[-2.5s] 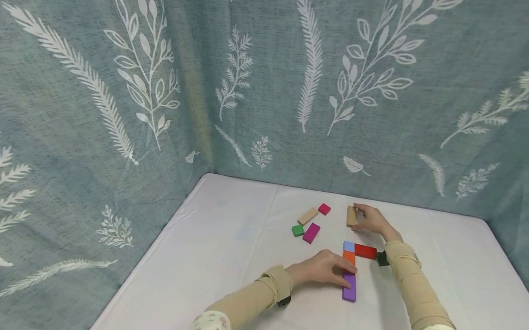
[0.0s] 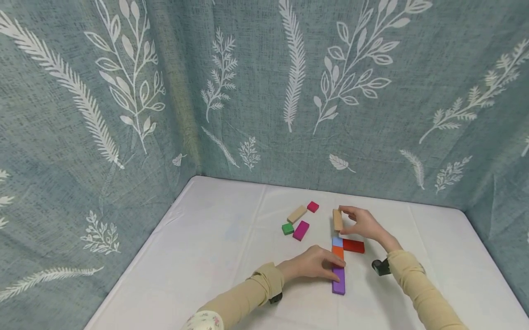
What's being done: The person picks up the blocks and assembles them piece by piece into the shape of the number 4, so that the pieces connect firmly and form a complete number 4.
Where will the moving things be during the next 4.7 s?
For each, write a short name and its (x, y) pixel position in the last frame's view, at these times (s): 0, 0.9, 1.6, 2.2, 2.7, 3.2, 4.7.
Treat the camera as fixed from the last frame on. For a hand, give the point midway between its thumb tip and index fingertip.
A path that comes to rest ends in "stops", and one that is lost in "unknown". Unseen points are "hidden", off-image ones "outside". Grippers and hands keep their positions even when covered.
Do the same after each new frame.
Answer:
right hand: (326, 217) (326, 223) (326, 223) (325, 222) (325, 216) (333, 210) (329, 241)

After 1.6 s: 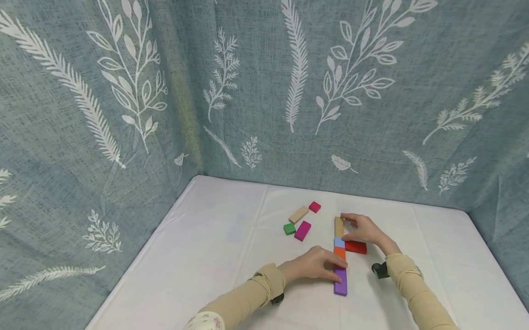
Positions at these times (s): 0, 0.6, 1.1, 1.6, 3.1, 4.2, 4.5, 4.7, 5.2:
left hand: (331, 270) (331, 271) (331, 271) (331, 271) (331, 272) (333, 273) (336, 256) (332, 245) (315, 222)
right hand: (328, 224) (327, 223) (327, 217) (334, 211) (330, 242) stops

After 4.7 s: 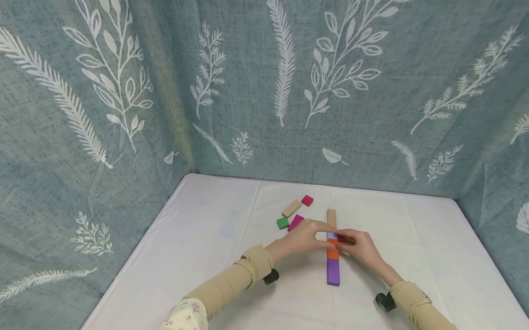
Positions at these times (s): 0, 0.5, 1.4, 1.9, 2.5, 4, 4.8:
magenta rectangular block: (296, 222) (296, 222) (296, 223) (296, 223) (297, 223) (304, 214) (311, 216)
left hand: (324, 237) (307, 215) (288, 219) (287, 220) (287, 222) (292, 211) (299, 214)

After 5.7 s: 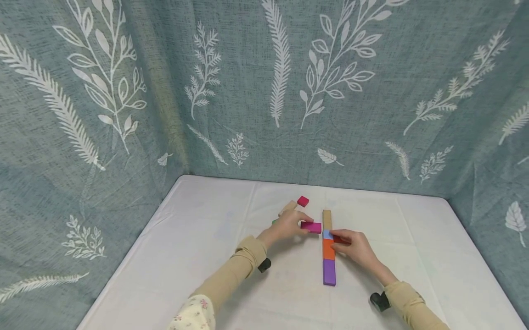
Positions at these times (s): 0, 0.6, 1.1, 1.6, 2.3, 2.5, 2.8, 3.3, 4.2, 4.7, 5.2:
left hand: (300, 225) (302, 229) (302, 230) (302, 230) (304, 229) (305, 229) (304, 224) (286, 215) (270, 216) (270, 220) (270, 222)

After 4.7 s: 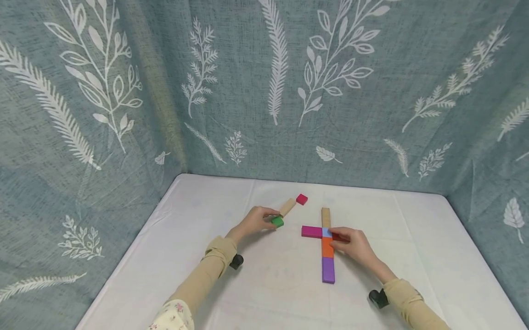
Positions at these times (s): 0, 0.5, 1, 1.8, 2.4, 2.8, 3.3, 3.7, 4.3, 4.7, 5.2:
small green square block: (278, 222) (278, 222) (279, 223) (286, 211) (292, 215) (294, 223) (295, 226) stops
left hand: (268, 219) (269, 220) (270, 222) (275, 208) (282, 212) (285, 220) (286, 223) (286, 224) (286, 224) (287, 223) (281, 202)

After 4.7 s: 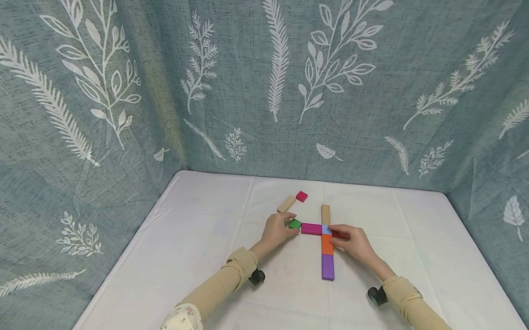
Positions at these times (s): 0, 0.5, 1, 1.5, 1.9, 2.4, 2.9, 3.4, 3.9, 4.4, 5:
long natural wood block: (287, 204) (287, 204) (287, 204) (287, 204) (286, 205) (286, 204) (285, 204) (291, 195) (303, 201) (304, 205) (304, 209)
left hand: (287, 221) (281, 199) (275, 198) (274, 204) (273, 205) (273, 206) (272, 205) (278, 196) (290, 200) (291, 205) (291, 209)

